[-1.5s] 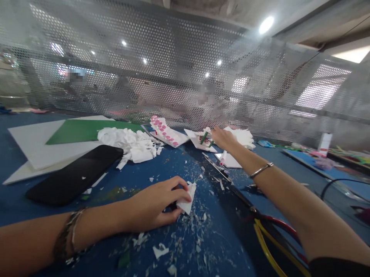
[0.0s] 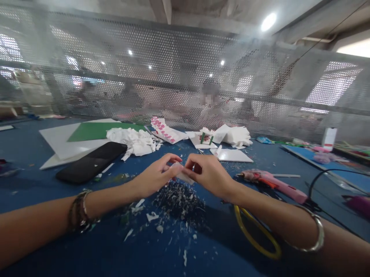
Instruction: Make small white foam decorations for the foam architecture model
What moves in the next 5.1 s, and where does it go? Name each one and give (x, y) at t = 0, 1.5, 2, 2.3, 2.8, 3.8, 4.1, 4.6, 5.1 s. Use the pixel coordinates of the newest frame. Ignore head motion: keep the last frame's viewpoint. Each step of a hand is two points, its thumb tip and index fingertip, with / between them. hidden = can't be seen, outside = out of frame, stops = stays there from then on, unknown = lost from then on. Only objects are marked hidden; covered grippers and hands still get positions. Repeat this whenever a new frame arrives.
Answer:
thin white foam strip: (183, 173) (190, 157) (183, 159) (186, 164) (182, 186) (186, 181) (186, 181) (187, 181) (183, 183)
left hand: (183, 166)/(183, 165) (177, 165)/(175, 168) (167, 146)/(161, 151) (185, 151)/(174, 157) (174, 202)/(174, 211) (168, 199)/(164, 204) (166, 200)/(162, 204) (162, 199)/(170, 196) (165, 205)/(168, 204)
right hand: (183, 173)/(188, 176) (211, 149)/(213, 152) (205, 165)/(204, 147) (185, 164)/(186, 156) (188, 190)/(191, 195) (175, 201)/(177, 207) (177, 202)/(179, 206) (175, 209)/(176, 207) (175, 201)/(176, 205)

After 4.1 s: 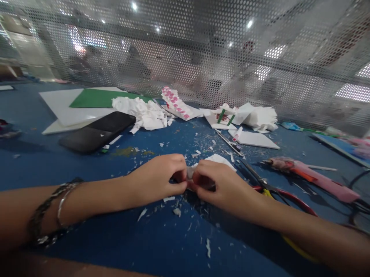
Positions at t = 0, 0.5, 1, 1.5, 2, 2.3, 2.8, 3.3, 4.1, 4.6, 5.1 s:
thin white foam strip: (208, 163) (209, 163) (205, 165) (206, 164) (215, 166) (218, 132) (203, 169) (201, 170) (201, 171) stops
left hand: (183, 182)/(179, 185) (178, 180)/(188, 178) (182, 187)/(186, 186) (184, 186)/(188, 184) (194, 166)/(191, 169) (218, 131)/(209, 131) (205, 197)/(194, 202) (190, 197)/(191, 204) (190, 190)/(187, 194) (191, 181)/(178, 191) (189, 184)/(179, 190)
right hand: (196, 185)/(198, 190) (193, 193)/(194, 190) (195, 184)/(195, 188) (193, 185)/(194, 190) (203, 167)/(201, 168) (226, 125)/(221, 132) (215, 200)/(214, 204) (209, 197)/(208, 203) (210, 195)/(210, 203) (210, 195)/(213, 202) (211, 196)/(209, 197)

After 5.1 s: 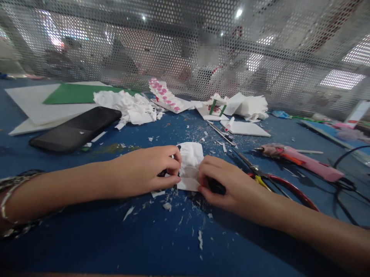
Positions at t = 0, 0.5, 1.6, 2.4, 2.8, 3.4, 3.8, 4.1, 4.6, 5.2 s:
thin white foam strip: (190, 165) (192, 161) (194, 161) (196, 161) (203, 162) (203, 169) (203, 171) (203, 169) (204, 170) (202, 175)
left hand: (179, 177)/(170, 185) (174, 179)/(170, 185) (192, 192)/(189, 181) (193, 184)/(191, 188) (198, 190)/(189, 190) (189, 207)/(189, 209) (198, 226)/(194, 223) (198, 219)/(194, 222) (185, 209)/(186, 211) (189, 229)/(186, 211)
right hand: (203, 187)/(201, 189) (197, 197)/(180, 188) (206, 195)/(187, 187) (206, 192)/(200, 191) (210, 190)/(204, 193) (209, 217)/(205, 206) (208, 228)/(206, 225) (204, 215)/(203, 216) (205, 211)/(209, 213) (203, 215)/(200, 218)

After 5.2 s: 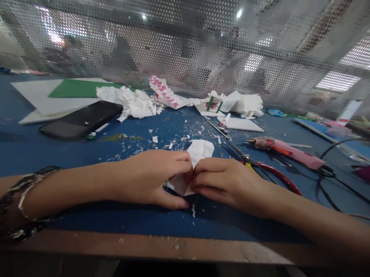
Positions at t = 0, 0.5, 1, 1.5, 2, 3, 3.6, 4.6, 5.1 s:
thin white foam strip: (197, 158) (198, 156) (202, 160) (202, 160) (200, 161) (206, 161) (203, 164) (205, 163) (205, 162)
left hand: (184, 202)/(182, 188) (182, 199)/(180, 186) (199, 202)/(192, 203) (194, 190)/(188, 196) (191, 184)/(182, 188) (203, 192)/(197, 191) (188, 194)/(192, 197) (201, 203)/(198, 196) (201, 201)/(199, 196)
right hand: (196, 190)/(194, 194) (194, 191)/(194, 195) (206, 203)/(210, 203) (204, 195)/(205, 200) (208, 191)/(210, 197) (213, 198)/(213, 195) (204, 200)/(205, 201) (209, 201)/(209, 202) (212, 196)/(209, 201)

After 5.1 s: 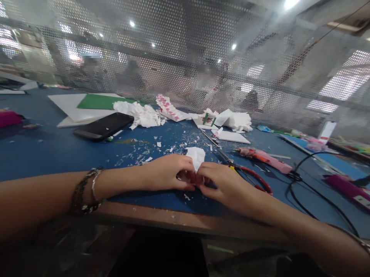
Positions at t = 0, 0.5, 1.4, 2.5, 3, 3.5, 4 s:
thin white foam strip: (196, 159) (195, 159) (194, 159) (198, 156) (196, 146) (198, 153) (196, 152)
left hand: (191, 188)/(191, 184) (189, 182)/(189, 184) (186, 178)/(188, 183) (197, 175)/(194, 175) (197, 139)/(198, 141) (199, 140)/(197, 143) (197, 140)/(196, 144)
right hand: (200, 185)/(198, 188) (198, 184)/(198, 188) (193, 181)/(195, 186) (204, 174)/(201, 177) (200, 137)/(198, 133) (203, 141)/(203, 135) (199, 147)/(196, 143)

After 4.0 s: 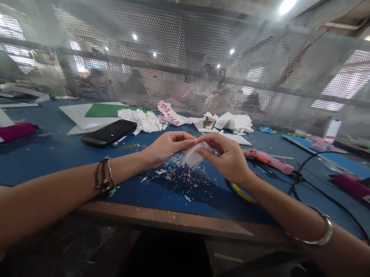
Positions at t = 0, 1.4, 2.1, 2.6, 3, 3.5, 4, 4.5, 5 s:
thin white foam strip: (195, 155) (199, 155) (197, 158) (199, 159) (199, 159) (198, 161) (199, 158) (200, 158) (202, 163)
left hand: (196, 143)/(194, 146) (198, 145)/(198, 145) (199, 146)/(195, 146) (200, 144)/(196, 144) (199, 143)/(198, 147) (201, 148)/(202, 149) (198, 144)/(197, 149) (197, 147)/(200, 151) (201, 153)/(201, 153)
right hand: (198, 149)/(195, 145) (201, 144)/(204, 145) (200, 145)/(200, 147) (200, 146)/(202, 148) (200, 143)/(202, 145) (202, 146)/(206, 149) (200, 150)/(201, 141) (201, 148)/(199, 150) (200, 147)/(204, 150)

